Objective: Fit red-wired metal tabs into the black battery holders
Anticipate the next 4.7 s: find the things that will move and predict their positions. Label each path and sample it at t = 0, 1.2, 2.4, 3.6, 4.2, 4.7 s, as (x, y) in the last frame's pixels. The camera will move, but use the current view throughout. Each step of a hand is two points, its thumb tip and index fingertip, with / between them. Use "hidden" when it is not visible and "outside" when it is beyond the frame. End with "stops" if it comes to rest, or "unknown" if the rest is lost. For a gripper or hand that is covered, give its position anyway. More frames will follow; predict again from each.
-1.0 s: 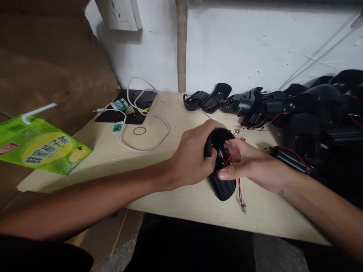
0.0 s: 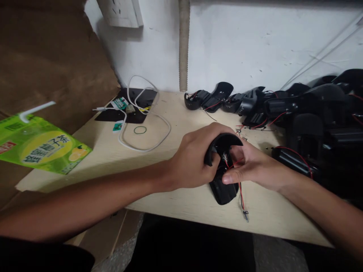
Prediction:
black plastic battery holder: (223, 168) (223, 168) (222, 162) (261, 243) hidden hidden
left hand: (210, 152)/(237, 140) (209, 153)/(236, 140) (210, 148)/(234, 136) (224, 139)/(229, 126) (212, 141)/(215, 148) (210, 141)/(211, 148)
right hand: (219, 181)/(211, 143) (220, 186)/(217, 145) (220, 168)/(211, 145) outside/(233, 247) (246, 167)/(244, 167) (260, 153)/(259, 147)

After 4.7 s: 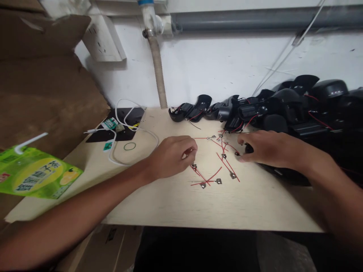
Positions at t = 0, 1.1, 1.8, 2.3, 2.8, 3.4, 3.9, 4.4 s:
black plastic battery holder: hidden (232, 137) (223, 151) (206, 150) (207, 150) (209, 160) (211, 160) (212, 163)
red-wired metal tab: hidden hidden hidden hidden (221, 149) (225, 147) (222, 135) (212, 151)
left hand: (192, 150)/(194, 156) (193, 148)/(194, 153) (193, 145)/(200, 133) (180, 152)/(207, 139) (185, 149)/(199, 149) (194, 156)/(199, 161) (195, 158)/(200, 161) (197, 158)/(204, 163)
right hand: (240, 155)/(239, 149) (222, 145)/(218, 127) (219, 154)/(197, 150) (229, 141)/(223, 142) (230, 152)/(224, 152) (231, 145)/(225, 149) (233, 134)/(220, 135) (213, 151)/(214, 150)

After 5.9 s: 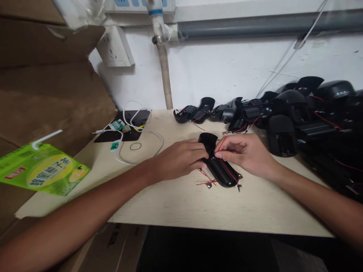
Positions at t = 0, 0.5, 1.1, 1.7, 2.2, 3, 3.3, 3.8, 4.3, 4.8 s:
black plastic battery holder: (218, 161) (218, 161) (218, 161) (219, 161) (219, 162) (220, 165) (220, 163) (218, 160) (221, 160) (221, 153)
left hand: (208, 164)/(208, 162) (208, 164)/(207, 162) (208, 164)/(207, 163) (207, 165)/(206, 164) (209, 164)/(208, 165) (209, 166)/(204, 167) (209, 166)/(204, 165) (211, 164)/(203, 162) (213, 163)/(207, 162) (210, 155)/(204, 157)
right hand: (215, 154)/(219, 156) (215, 154)/(222, 155) (216, 152)/(221, 156) (215, 153)/(220, 158) (215, 155)/(217, 160) (213, 159)/(215, 170) (213, 159)/(214, 164) (212, 158)/(222, 141) (214, 159)/(221, 141) (215, 154)/(211, 146)

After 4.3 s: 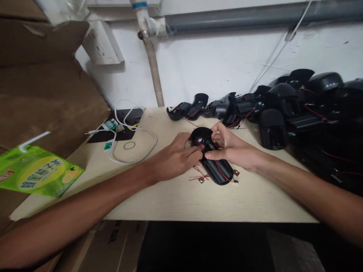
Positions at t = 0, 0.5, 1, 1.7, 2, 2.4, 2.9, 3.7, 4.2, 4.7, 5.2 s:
black plastic battery holder: (212, 156) (212, 149) (214, 148) (214, 137) (212, 141) (227, 208) (240, 225) hidden hidden hidden hidden
black plastic battery holder: (273, 129) (273, 129) (273, 129) (273, 129) (273, 129) (273, 129) (273, 129) (273, 129) (251, 120) (207, 143) (191, 147)
red-wired metal tab: (204, 151) (205, 147) (206, 144) (209, 135) (209, 139) (231, 201) hidden hidden hidden hidden hidden
left hand: (205, 160)/(199, 158) (201, 152)/(196, 154) (202, 153)/(199, 151) (185, 132)/(192, 118) (179, 130)/(187, 124) (175, 128)/(182, 140) (185, 135)/(182, 150) (191, 140)/(181, 154) (191, 140)/(184, 152) (202, 148)/(196, 114) (189, 130)/(186, 123)
right hand: (205, 156)/(212, 138) (205, 151)/(203, 143) (204, 150)/(205, 139) (213, 129)/(205, 134) (213, 128)/(210, 143) (239, 206)/(212, 199) (267, 252)/(213, 232) (254, 127)/(252, 116) (243, 117)/(241, 99) (216, 138)/(213, 110) (210, 148)/(213, 142)

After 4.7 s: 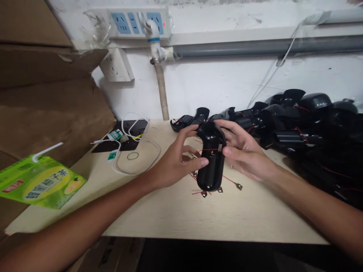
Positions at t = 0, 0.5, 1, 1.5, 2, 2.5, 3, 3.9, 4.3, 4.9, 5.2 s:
black plastic battery holder: (211, 156) (200, 159) (184, 159) (183, 168) (186, 172) (186, 181) (186, 188) (184, 189) (185, 189) (184, 193) (184, 194)
red-wired metal tab: (239, 186) (239, 186) (233, 178) (237, 178) (226, 164) (199, 175) (190, 182) (190, 178) (188, 181) (186, 186) (186, 187)
left hand: (206, 160)/(200, 128) (193, 143)/(190, 135) (172, 142)/(180, 141) (172, 149)/(183, 145) (175, 151)/(189, 146) (184, 153)/(194, 151) (185, 158)/(193, 155) (184, 160)/(193, 157) stops
right hand: (220, 151)/(216, 125) (213, 161)/(216, 154) (241, 177)/(245, 182) (245, 180)/(244, 184) (230, 167)/(222, 166) (203, 174)/(203, 178) (192, 181)/(193, 184) (193, 177)/(194, 180) (191, 180)/(193, 182) (192, 185)/(189, 194) (192, 186)/(189, 194)

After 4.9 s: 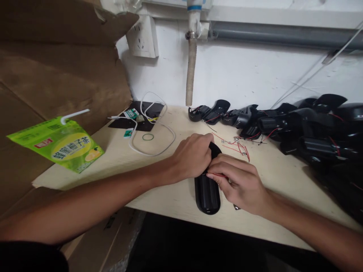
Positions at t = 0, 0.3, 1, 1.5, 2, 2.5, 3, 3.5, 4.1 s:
black plastic battery holder: (207, 179) (206, 178) (210, 172) (212, 170) (214, 170) (213, 173) (214, 165) (216, 161) (217, 159)
red-wired metal tab: (206, 173) (206, 173) (210, 168) (215, 166) (214, 169) (213, 173) (214, 164) (215, 153) (216, 156)
left hand: (203, 148)/(210, 150) (202, 148)/(209, 150) (209, 149)/(212, 148) (204, 153)/(215, 146) (203, 153)/(215, 147) (202, 154)/(212, 149) (202, 148)/(213, 141) (205, 146)/(219, 138) (204, 144)/(219, 134)
right hand: (211, 174)/(208, 181) (210, 174)/(207, 182) (212, 169)/(211, 173) (221, 168)/(215, 172) (218, 172)/(214, 174) (220, 174)/(210, 177) (214, 164)/(221, 167) (210, 161)/(219, 160) (213, 162)/(215, 155)

